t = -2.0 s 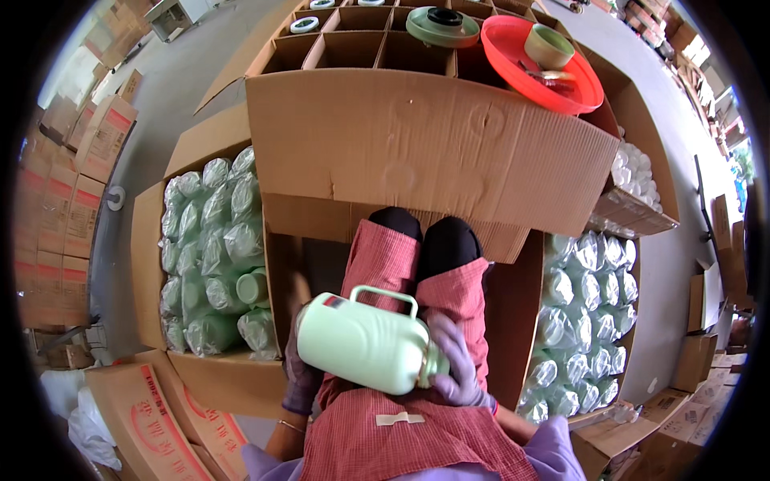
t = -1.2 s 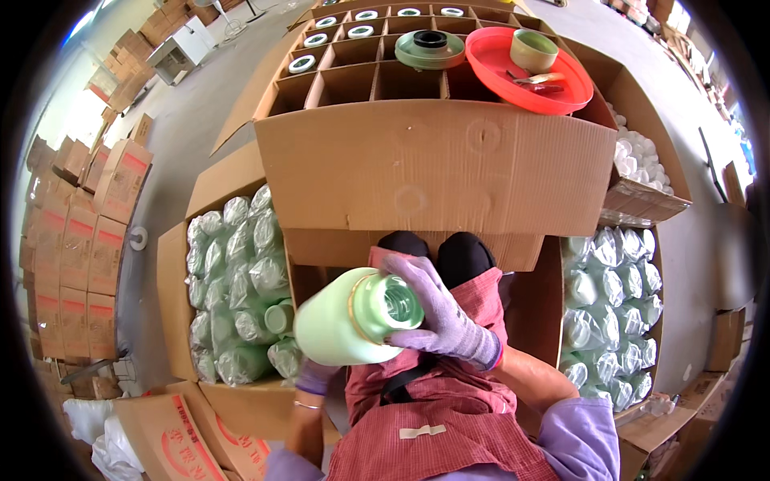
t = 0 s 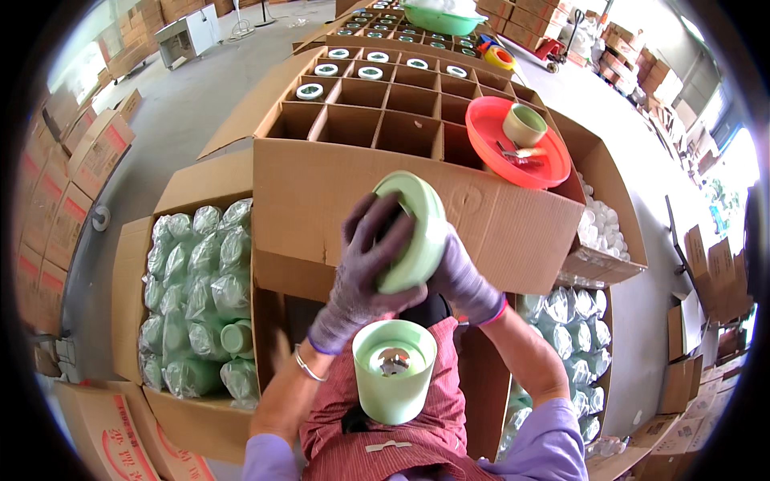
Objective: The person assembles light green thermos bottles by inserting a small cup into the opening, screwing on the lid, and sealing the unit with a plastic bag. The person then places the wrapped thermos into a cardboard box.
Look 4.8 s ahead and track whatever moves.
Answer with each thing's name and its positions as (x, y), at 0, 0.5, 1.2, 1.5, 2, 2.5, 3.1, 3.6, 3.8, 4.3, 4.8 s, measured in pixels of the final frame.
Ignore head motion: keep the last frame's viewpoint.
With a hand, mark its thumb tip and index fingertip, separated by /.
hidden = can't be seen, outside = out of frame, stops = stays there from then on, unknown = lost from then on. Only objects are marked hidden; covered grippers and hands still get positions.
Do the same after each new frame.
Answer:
light green thermos bottle: (393, 375) (393, 375) (393, 390) (399, 391) (402, 395) (425, 408) (397, 419) (432, 348) (440, 362) (436, 332) (408, 316)
round green base cap with black plug: (409, 232) (402, 267) (387, 362) (396, 357) (403, 359) (470, 400) (393, 429) (490, 353) (494, 361) (486, 331) (442, 311)
left hand: (426, 285)/(413, 218) (398, 300)/(393, 260) (375, 381)/(391, 348) (398, 385)/(395, 347) (404, 390)/(403, 348) (400, 374)/(403, 370) (402, 393)/(414, 388) (421, 355)/(423, 344) (407, 330)/(410, 320) (419, 327)/(423, 318) (359, 285)/(363, 283)
right hand: (396, 263)/(401, 218) (401, 288)/(406, 252) (383, 340)/(375, 322) (389, 327)/(377, 329) (394, 335)/(377, 324) (471, 405)/(458, 361) outside/(381, 472) (495, 310)/(464, 302) (503, 340)/(486, 291) (498, 278)/(463, 279) (447, 289)/(436, 244)

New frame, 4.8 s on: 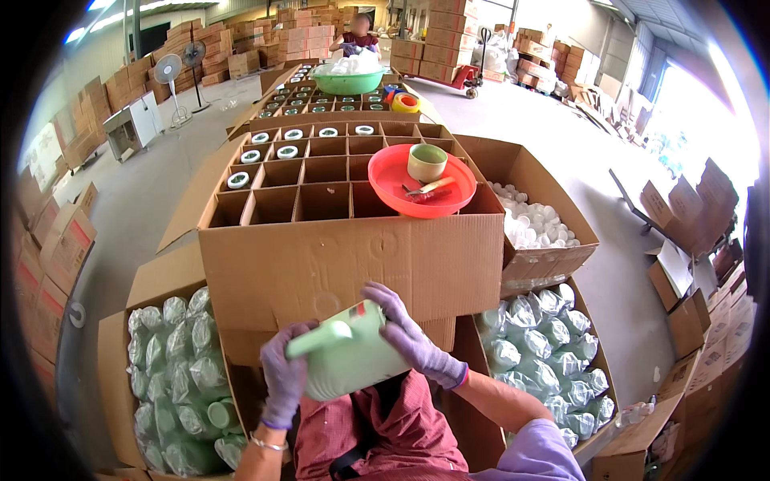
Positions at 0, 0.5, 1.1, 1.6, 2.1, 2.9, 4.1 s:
light green thermos bottle: (350, 354) (320, 358) (314, 363) (308, 368) (309, 362) (289, 371) (319, 331)
round green base cap with black plug: (394, 348) (350, 339) (344, 337) (329, 344) (347, 341) hidden hidden
red-handled wrench: (425, 195) (425, 197) (441, 172) (361, 332) (348, 317) hidden (428, 197)
left hand: (309, 338)/(314, 337) (275, 347)/(283, 340) (280, 348)/(288, 342) (277, 336)/(295, 346) (259, 348)/(272, 346) (269, 401)/(273, 391) (311, 375)/(319, 368)
right hand: (384, 325)/(370, 290) (441, 205)/(438, 198) (436, 165)/(431, 173) (359, 340)/(348, 343) (340, 334)/(346, 323) (423, 189)/(429, 189) (387, 337)/(412, 319)

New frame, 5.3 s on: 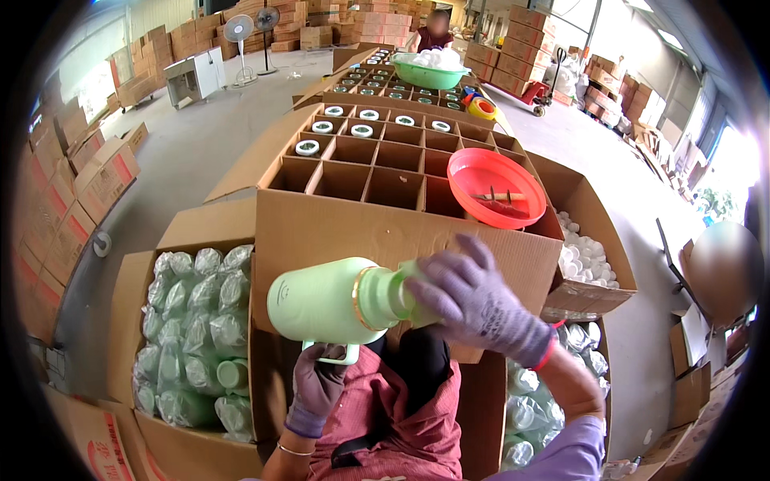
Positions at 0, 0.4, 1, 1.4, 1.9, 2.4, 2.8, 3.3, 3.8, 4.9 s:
light green thermos bottle: (331, 302) (372, 355) (372, 433) (372, 433) (372, 433) (372, 433) (372, 433) (372, 433) (369, 429) (196, 401)
light green cup lid: (417, 292) (400, 333) (372, 390) (372, 390) (372, 390) (372, 390) (372, 390) (372, 390) (374, 386) hidden
clear plastic bag: hidden hidden (176, 404) (184, 404) (178, 306) (276, 229) (298, 258) (351, 368) (376, 414) (192, 397)
left hand: (318, 347)/(325, 334) (309, 361)/(331, 343) (219, 390)/(208, 382) (186, 417)/(178, 420) (169, 282)/(167, 254) (258, 273)/(220, 238) (304, 312)/(305, 300) (324, 414)/(325, 387) (310, 460)/(318, 440) (198, 422)/(196, 413)
right hand: (431, 324)/(412, 281) (425, 285)/(403, 294) (386, 414)/(362, 387) (348, 433)/(319, 384) (322, 352)/(299, 288) (316, 234)/(327, 233) (340, 290)/(339, 254) (409, 412)/(410, 396) (415, 479)/(418, 473) (303, 388)/(287, 379)

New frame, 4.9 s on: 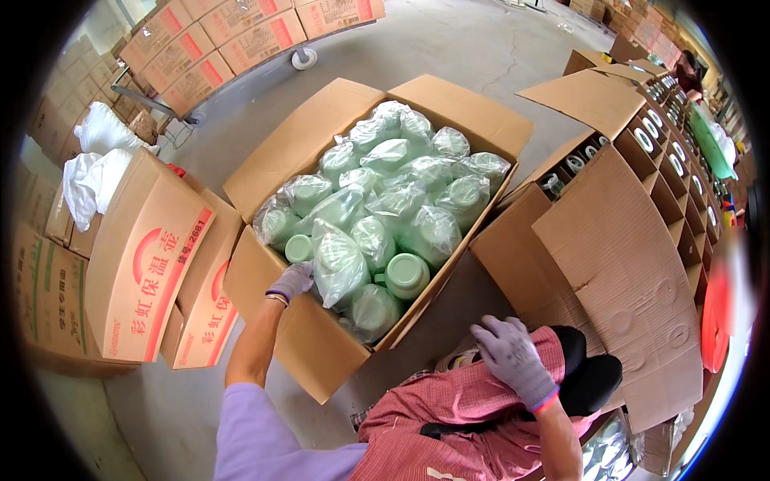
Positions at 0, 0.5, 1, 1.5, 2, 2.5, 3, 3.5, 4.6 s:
clear plastic bag: (338, 262) (340, 278) stops
light green thermos bottle: (302, 253) (307, 252) (435, 277) (524, 444) (523, 407) (626, 382) (592, 333) (574, 335) (565, 326)
light green cup lid: (298, 248) (302, 245) (364, 267) (578, 400) (727, 299) stops
small knife with pale handle: (723, 342) (723, 342) (723, 342) (723, 342) (723, 342) hidden (619, 402) (620, 379) (571, 387)
left hand: (312, 278)/(317, 268) (319, 250)/(298, 231) (339, 328)/(334, 147) (569, 337)/(578, 353) (553, 392)/(549, 369) (606, 424)/(659, 336) (579, 389)/(630, 360) (576, 383)/(617, 351) (565, 388)/(588, 369)
right hand: (483, 348)/(477, 329) (515, 350)/(516, 334) (420, 358)/(440, 303) (568, 415)/(602, 379) (728, 289)/(732, 291) (731, 333)/(734, 322) (612, 420)/(621, 403) (609, 395)/(623, 376) (562, 415)/(566, 409)

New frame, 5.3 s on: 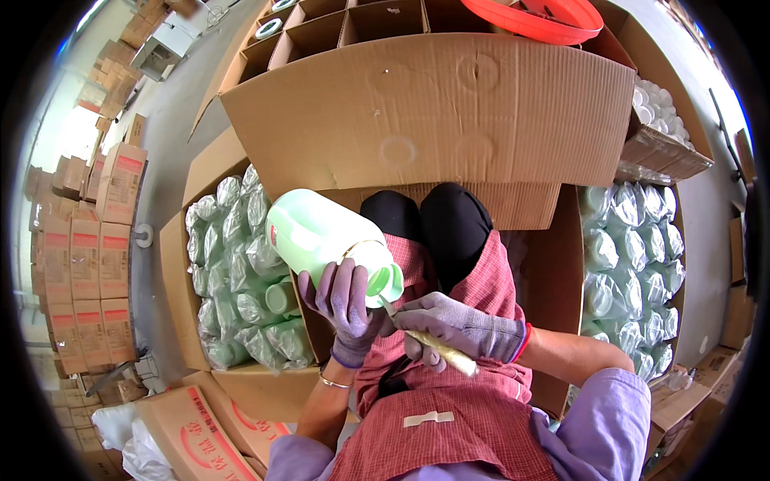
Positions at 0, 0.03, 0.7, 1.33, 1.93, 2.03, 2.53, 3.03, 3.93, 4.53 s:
light green thermos bottle: (326, 242) (326, 241) (320, 247) (340, 207) (418, 316) (418, 318) (418, 311) (408, 327) (380, 311) (380, 311)
small knife with pale handle: (433, 343) (430, 344) (382, 352) (552, 7) stops
round green base cap with black plug: hidden hidden hidden (384, 164) (414, 269) (415, 273) (418, 262) (398, 257) (346, 188) (325, 166)
left hand: (393, 288)/(361, 267) (393, 289)/(357, 266) (359, 273)/(301, 261) (323, 274)/(288, 251) (384, 260)/(408, 244) (379, 268)/(401, 256) (332, 272)/(354, 252) (408, 310)/(402, 243) (395, 262)/(367, 207) (332, 231)/(337, 177)
right hand: (398, 320)/(388, 335) (395, 322)/(383, 337) (363, 312)/(345, 329) (488, 60)/(486, 13) (412, 320)/(404, 298) (415, 322)/(407, 302) (482, 265)/(483, 217) (423, 301)/(408, 248) (364, 192)/(350, 166) (360, 198)/(330, 132)

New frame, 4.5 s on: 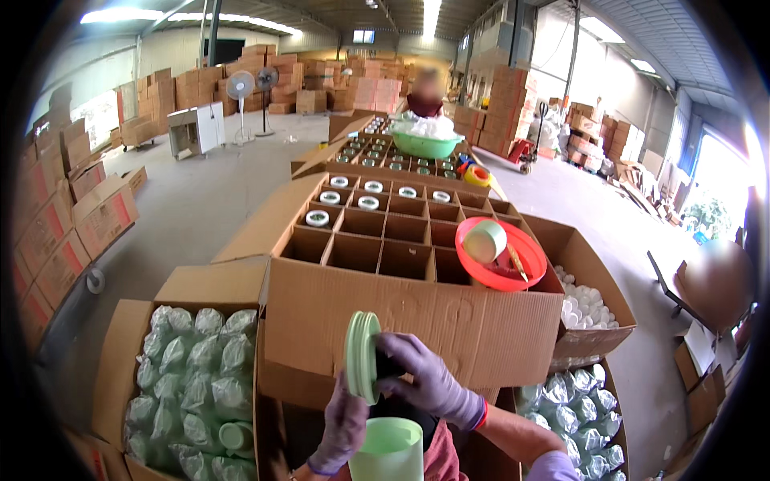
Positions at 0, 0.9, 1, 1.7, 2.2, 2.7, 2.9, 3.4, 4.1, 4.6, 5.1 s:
light green thermos bottle: (386, 452) (385, 422) (383, 420) (387, 465) (387, 465) outside outside (342, 461) (395, 470) (403, 465) (403, 465)
round green base cap with black plug: (365, 357) (425, 255) (425, 255) (425, 255) (425, 255) (425, 255) (425, 255) (425, 255) (425, 255) (388, 253) (411, 395)
silver glass liner: (316, 218) (316, 218) (309, 220) (346, 325) (360, 399) (353, 465) outside (370, 444) (401, 453) stops
left hand: (364, 398)/(367, 365) (358, 433)/(365, 420) (358, 425)/(366, 414) (304, 330)/(342, 317) (316, 372)/(332, 358) outside/(286, 466) outside/(284, 473) outside/(363, 448) (393, 463)/(375, 450) (372, 373)/(384, 363) (407, 435)/(409, 390)
right hand: (380, 381)/(375, 337) (312, 219)/(311, 209) (309, 223)/(307, 216) (364, 347)/(355, 307) (426, 439)/(425, 399) outside/(398, 475) outside/(346, 455) (355, 475)/(353, 407) (449, 364)/(450, 350) (402, 280)/(385, 247) (409, 396)/(398, 387)

